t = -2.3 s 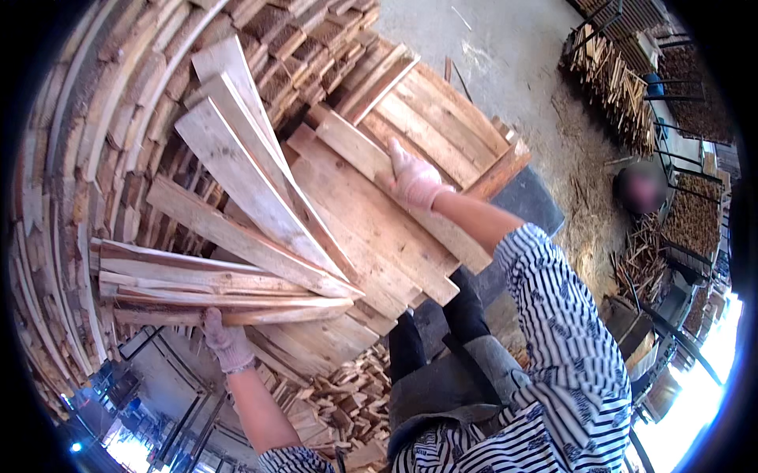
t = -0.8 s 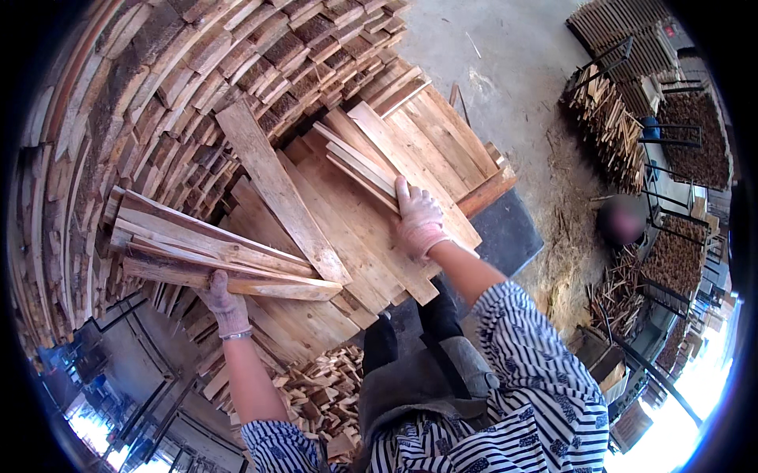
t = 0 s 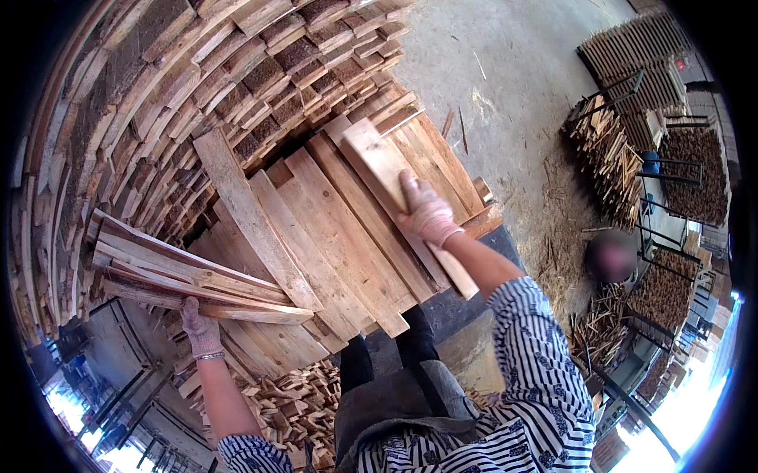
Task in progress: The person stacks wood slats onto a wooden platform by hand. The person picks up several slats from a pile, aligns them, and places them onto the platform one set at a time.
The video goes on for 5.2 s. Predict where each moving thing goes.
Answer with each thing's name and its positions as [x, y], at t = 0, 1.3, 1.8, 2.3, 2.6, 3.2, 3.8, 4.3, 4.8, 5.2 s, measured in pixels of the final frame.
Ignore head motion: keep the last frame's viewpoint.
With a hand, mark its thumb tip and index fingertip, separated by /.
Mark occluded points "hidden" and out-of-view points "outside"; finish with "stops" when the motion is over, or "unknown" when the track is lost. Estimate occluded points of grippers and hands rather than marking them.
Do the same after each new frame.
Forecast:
bundle of mixed wood slats: [195, 284] [192, 259] [304, 280] [342, 283] [366, 252] [368, 233] [431, 179] [454, 152] [428, 179] [428, 179]
thin stack of light wood slats: hidden hidden hidden hidden hidden hidden [431, 179] [454, 153] [488, 171] [481, 296]
thin stack of tan wood slats: hidden hidden hidden hidden [290, 267] [280, 262] [277, 260] [282, 258] [280, 261] [278, 281]
left hand: [188, 300]/[186, 282] [191, 283]/[196, 268] [258, 292]/[287, 268] [333, 284]/[349, 270] [363, 264]/[360, 254] [322, 259]/[265, 264] [317, 266]/[263, 266] [318, 268]/[266, 267] [313, 261]/[266, 263] [287, 276]/[259, 275]
right hand: [405, 216]/[406, 173] [214, 318]/[230, 235] [303, 317]/[320, 257] [366, 313]/[379, 261] [386, 304]/[408, 238] [376, 270]/[392, 221] [439, 184]/[442, 161] [452, 178]/[466, 140] [485, 191]/[488, 169] [471, 289]/[464, 288]

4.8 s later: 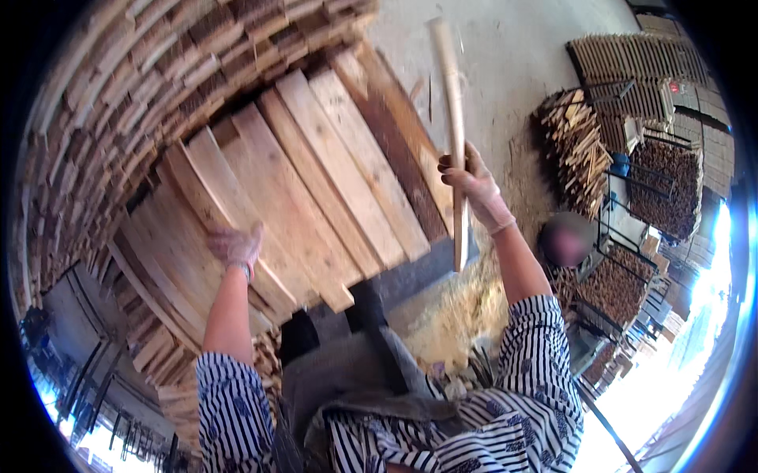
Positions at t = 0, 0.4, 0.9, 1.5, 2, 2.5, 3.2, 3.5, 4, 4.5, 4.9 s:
thin stack of light wood slats: [456, 148] [430, 277] [389, 268] [422, 292] [279, 303] [217, 417] [208, 420] [198, 423] [185, 436] outside [176, 462]
thin stack of tan wood slats: [225, 225] [222, 248] [207, 338] [272, 369] [258, 360] [226, 447] [220, 449] [221, 444] [228, 447] outside [85, 440]
left hand: [260, 224]/[211, 226] [231, 242]/[203, 240] [227, 351]/[225, 335] [279, 360]/[279, 353] [272, 332]/[279, 329] [235, 419]/[228, 432] [228, 436]/[227, 450] [235, 423]/[229, 437] [241, 432]/[238, 435] [224, 468]/[214, 464] [211, 433]/[187, 409]
right hand: [450, 169]/[456, 146] [422, 266]/[415, 264] [398, 249]/[385, 245] [452, 256]/[430, 266] [346, 256]/[351, 231] [280, 376]/[263, 341] [275, 351]/[273, 325] [267, 364]/[265, 334] [254, 402]/[246, 359] [245, 443]/[198, 401] [227, 453]/[188, 413]

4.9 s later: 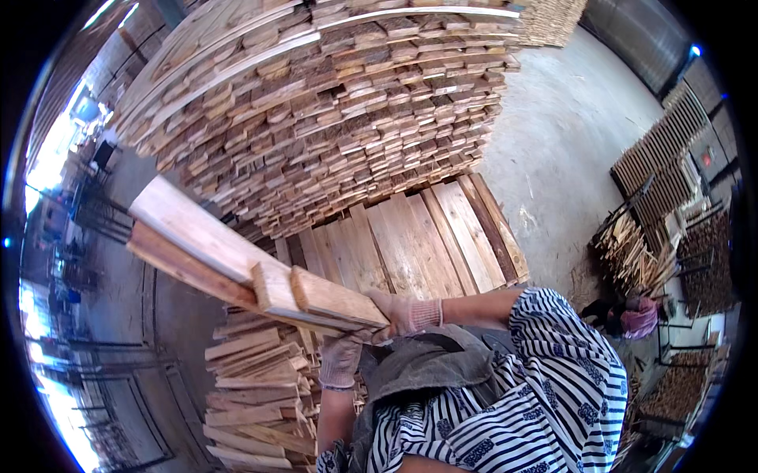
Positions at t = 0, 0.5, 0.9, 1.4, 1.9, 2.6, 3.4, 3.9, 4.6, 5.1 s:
thin stack of light wood slats: [338, 305] [367, 274] [387, 245] [459, 251] [457, 227] [423, 202] [440, 196] stops
thin stack of tan wood slats: [231, 260] [328, 269] [318, 248] [332, 236] [334, 238] [328, 238] [332, 230] stops
set of pinkish wood slats: hidden hidden hidden hidden hidden hidden [241, 401] [241, 401] [241, 401] [256, 382]
left hand: [351, 335]/[344, 311] [372, 291]/[372, 271] [359, 273]/[345, 260] [337, 241]/[332, 223] [333, 238]/[334, 228] [354, 246]/[343, 232] [272, 420]/[263, 439] [262, 416]/[265, 434] [264, 410]/[261, 422] [258, 416]/[257, 420]
right hand: [366, 340]/[351, 306] [373, 298]/[375, 262] [404, 273]/[405, 246] [464, 255]/[458, 239] [471, 230]/[457, 212] [442, 203]/[433, 187] [367, 363]/[371, 356] [282, 419]/[287, 401] [268, 401]/[263, 382] [277, 387]/[271, 360]

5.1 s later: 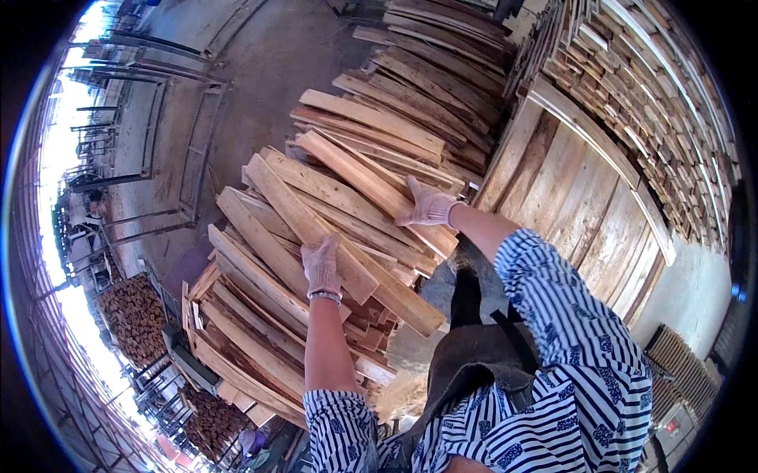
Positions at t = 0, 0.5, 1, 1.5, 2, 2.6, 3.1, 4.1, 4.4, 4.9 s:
set of yellowish wood slats: [332, 242] [412, 281] [523, 241] [648, 190] [595, 269] [610, 223] [561, 185] [535, 250] [527, 250] [538, 241]
set of pinkish wood slats: [377, 192] [446, 251] [583, 242] [671, 217] [614, 253] [617, 221] [611, 242] [604, 311] [598, 312] [604, 303]
left hand: [334, 236]/[318, 234] [398, 270]/[406, 265] [551, 299]/[528, 252] [614, 277]/[647, 245] [610, 258]/[607, 234] [618, 262]/[619, 221] [581, 252]/[576, 222] [541, 249]/[547, 239] [538, 249]/[541, 242] [560, 268]/[560, 240]
right hand: [400, 221]/[414, 177] [448, 275]/[438, 271] [586, 332]/[581, 263] [644, 293]/[668, 248] [611, 270]/[632, 233] [610, 261]/[627, 221] [622, 279]/[635, 245] [611, 325]/[621, 303] [608, 317]/[614, 300] [606, 313]/[617, 289]

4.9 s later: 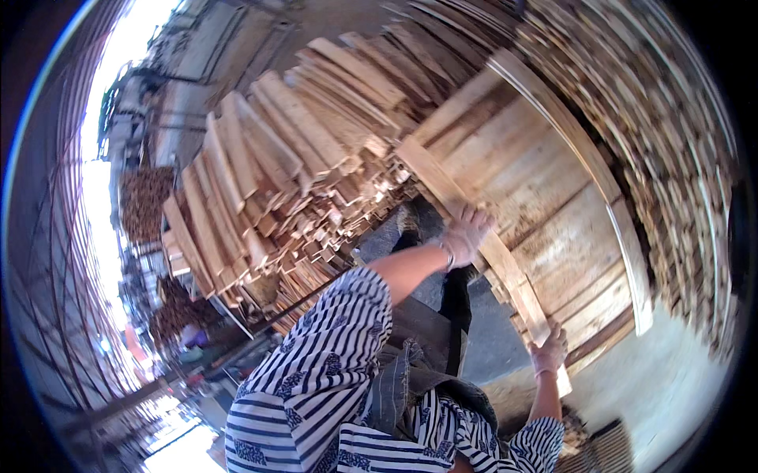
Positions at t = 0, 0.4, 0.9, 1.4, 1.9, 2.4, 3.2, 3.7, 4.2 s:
set of yellowish wood slats: [459, 207] [471, 217] stops
bundle of pale and bark-edged slats: hidden [210, 226] [210, 226] [208, 227] [207, 219] [219, 220] [206, 124] [484, 71] [542, 166]
pair of gray-brown wood slats: hidden hidden hidden hidden hidden hidden [182, 128] [619, 55] [579, 204]
left hand: [476, 246]/[486, 215] [321, 281]/[322, 274] [236, 320]/[249, 310] [214, 271]/[228, 263] [192, 237]/[203, 232] [227, 224]/[241, 214] [241, 94]/[268, 80] [433, 215]/[459, 158] [513, 220]/[525, 200]
right hand: [534, 342]/[558, 320] [464, 305]/[483, 283] [278, 197]/[285, 177] [205, 241]/[219, 213] [204, 220]/[221, 187] [205, 211]/[226, 195] [212, 185]/[223, 139] [499, 234]/[573, 171] [537, 222]/[585, 208]

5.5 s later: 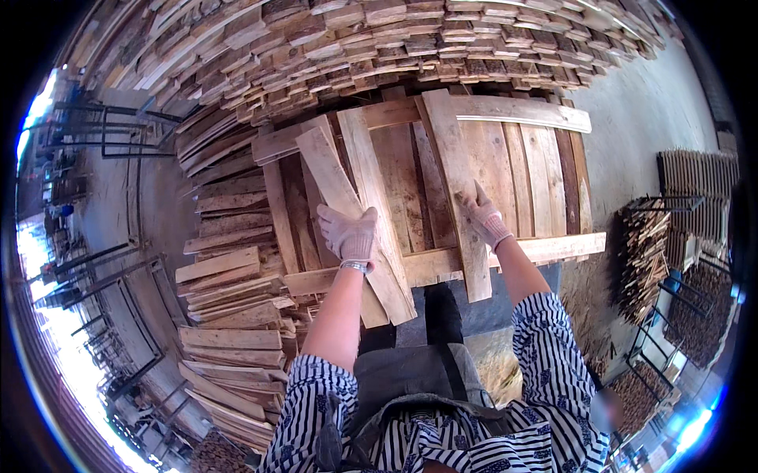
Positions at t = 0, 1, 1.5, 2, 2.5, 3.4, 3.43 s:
bundle of pale and bark-edged slats: [355, 219] [339, 218] [299, 219] [319, 210] [308, 219] [294, 208] [294, 212]
left hand: [369, 214]/[319, 211] [297, 234]/[278, 225] [289, 230]/[277, 217] [293, 216]/[284, 211] [288, 227]/[278, 222] [275, 227]/[271, 219] [275, 229]/[271, 220]
right hand: [455, 200]/[470, 178] [381, 221]/[415, 194] [316, 221]/[341, 193] [333, 209]/[336, 183] [323, 215]/[346, 192] [455, 195]/[464, 184] [451, 197]/[461, 184]

